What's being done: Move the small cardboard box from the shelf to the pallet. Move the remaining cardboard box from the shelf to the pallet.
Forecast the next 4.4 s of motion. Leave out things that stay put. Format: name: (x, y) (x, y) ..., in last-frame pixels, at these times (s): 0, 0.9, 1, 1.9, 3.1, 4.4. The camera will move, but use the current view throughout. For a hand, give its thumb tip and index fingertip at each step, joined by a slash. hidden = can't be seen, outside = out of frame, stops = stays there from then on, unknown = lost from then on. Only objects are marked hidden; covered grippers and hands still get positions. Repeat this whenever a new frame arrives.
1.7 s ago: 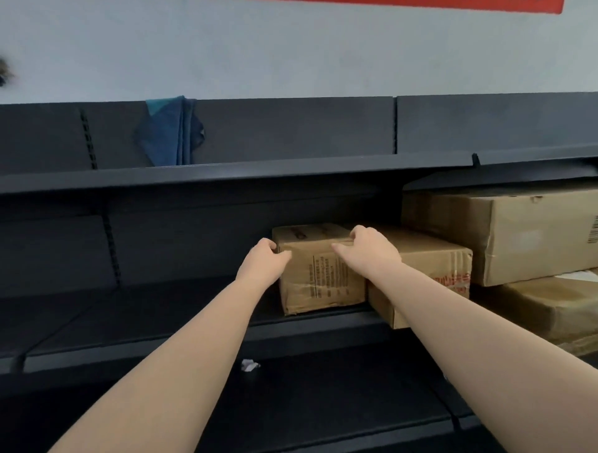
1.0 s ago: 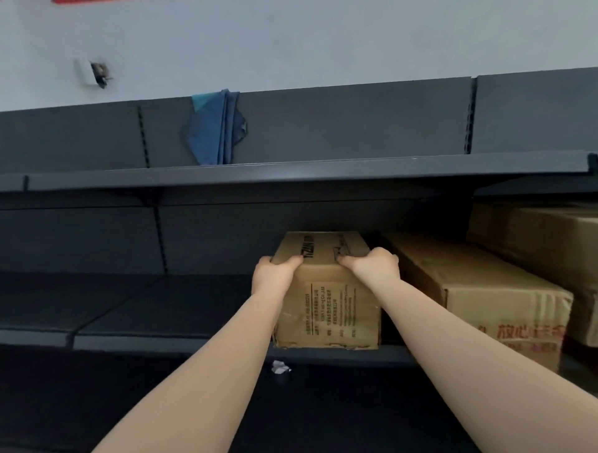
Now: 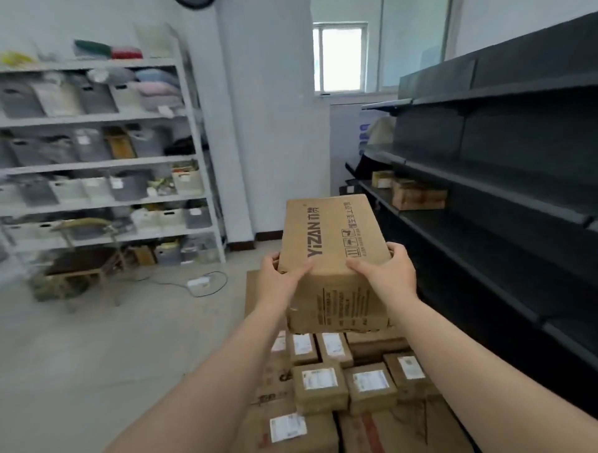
small YiZAN cardboard box: (335, 262) (136, 273) (141, 267) (220, 236) (260, 276) hidden
left hand: (313, 256)/(287, 248) (104, 268)/(92, 264) (113, 262)/(101, 259) (204, 235)/(202, 232) (253, 263)/(255, 260) (224, 193)/(234, 191)
right hand: (346, 257)/(378, 241) (125, 266)/(151, 257) (132, 260)/(156, 252) (211, 231)/(230, 227) (260, 270)/(263, 279) (210, 197)/(216, 195)

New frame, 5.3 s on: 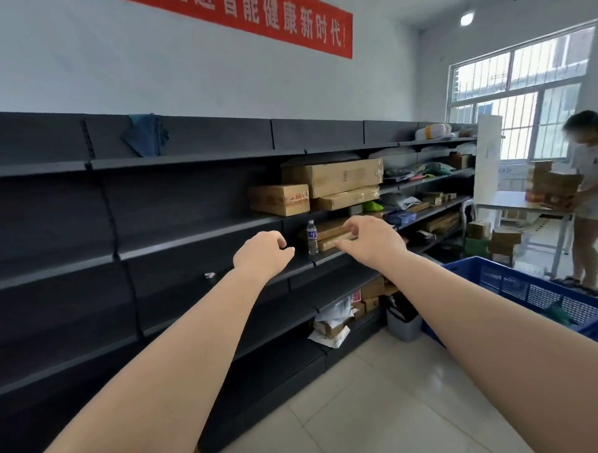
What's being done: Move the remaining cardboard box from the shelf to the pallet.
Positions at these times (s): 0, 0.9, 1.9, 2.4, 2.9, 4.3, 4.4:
long cardboard box with orange-red print: (279, 199) (279, 199) (269, 206) (246, 227) (300, 340) hidden hidden
left hand: (292, 244)/(285, 243) (304, 196)/(296, 194) (279, 186)/(270, 190) (273, 210)/(269, 215) (342, 311)/(345, 329) unknown
right hand: (333, 238)/(342, 224) (321, 190)/(326, 187) (288, 183)/(290, 189) (269, 209)/(259, 214) (308, 307)/(284, 317) unknown

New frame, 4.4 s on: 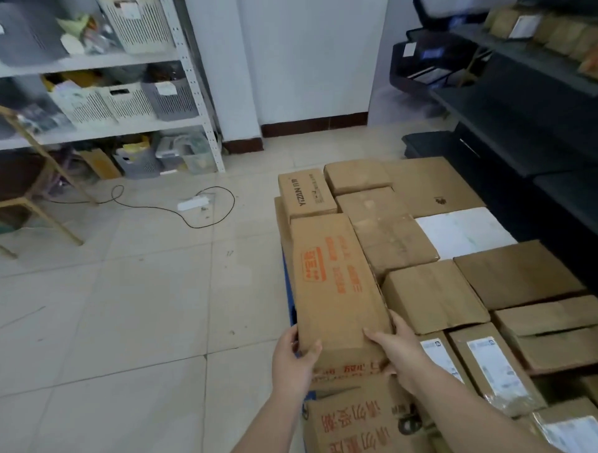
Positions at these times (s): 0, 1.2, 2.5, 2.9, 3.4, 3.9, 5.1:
long cardboard box with orange-red print: (336, 294) (345, 272) hidden hidden hidden hidden hidden
left hand: (320, 338)/(308, 322) (343, 310)/(323, 297) unknown

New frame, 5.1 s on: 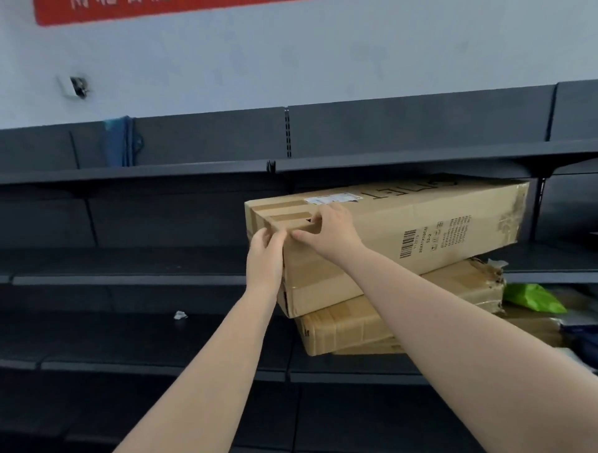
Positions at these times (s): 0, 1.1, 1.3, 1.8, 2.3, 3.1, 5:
large GMETAL cardboard box: (383, 241) (325, 248) (310, 260) (265, 288) (299, 319) outside outside
left hand: (283, 226)/(276, 222) (238, 297)/(253, 304) (184, 259)/(204, 274) (132, 240)/(151, 280) (107, 275)/(145, 285) unknown
right hand: (289, 230)/(311, 224) (271, 206)/(309, 215) (264, 218)/(301, 225) (276, 231)/(325, 223) (437, 340)/(411, 373) unknown

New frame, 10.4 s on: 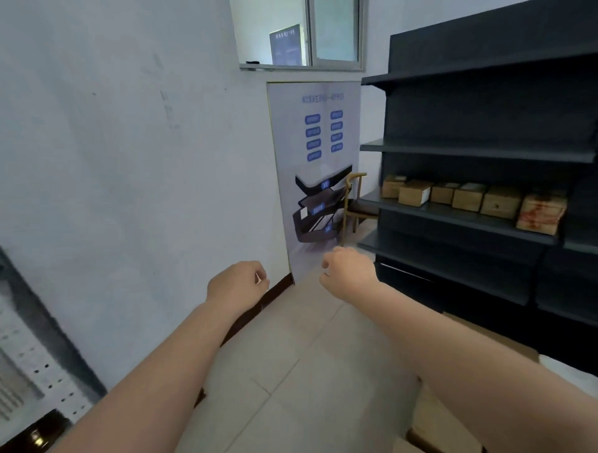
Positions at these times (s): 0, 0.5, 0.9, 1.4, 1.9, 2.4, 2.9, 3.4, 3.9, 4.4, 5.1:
small cardboard box with white label and pen marks: (393, 187) (393, 187) (393, 187) (393, 187) (394, 182) (380, 170) (411, 199) (475, 282) (495, 353) (497, 349) hidden
left hand: (264, 274)/(265, 277) (295, 199)/(295, 202) (328, 182)/(328, 183) (367, 170)/(366, 171) (389, 176)/(388, 179) (374, 170)/(374, 165) (403, 192)/(405, 193) (458, 265)/(470, 264) (474, 328)/(491, 330) (483, 326)/(497, 326) (428, 176)/(429, 176)
right hand: (324, 267)/(324, 263) (332, 204)/(335, 202) (353, 183)/(359, 179) (380, 173)/(388, 172) (394, 177)/(404, 178) (383, 169)/(391, 168) (409, 193)/(420, 196) (461, 270)/(480, 284) (476, 333)/(492, 353) (483, 333)/(499, 354) (441, 181)/(448, 186)

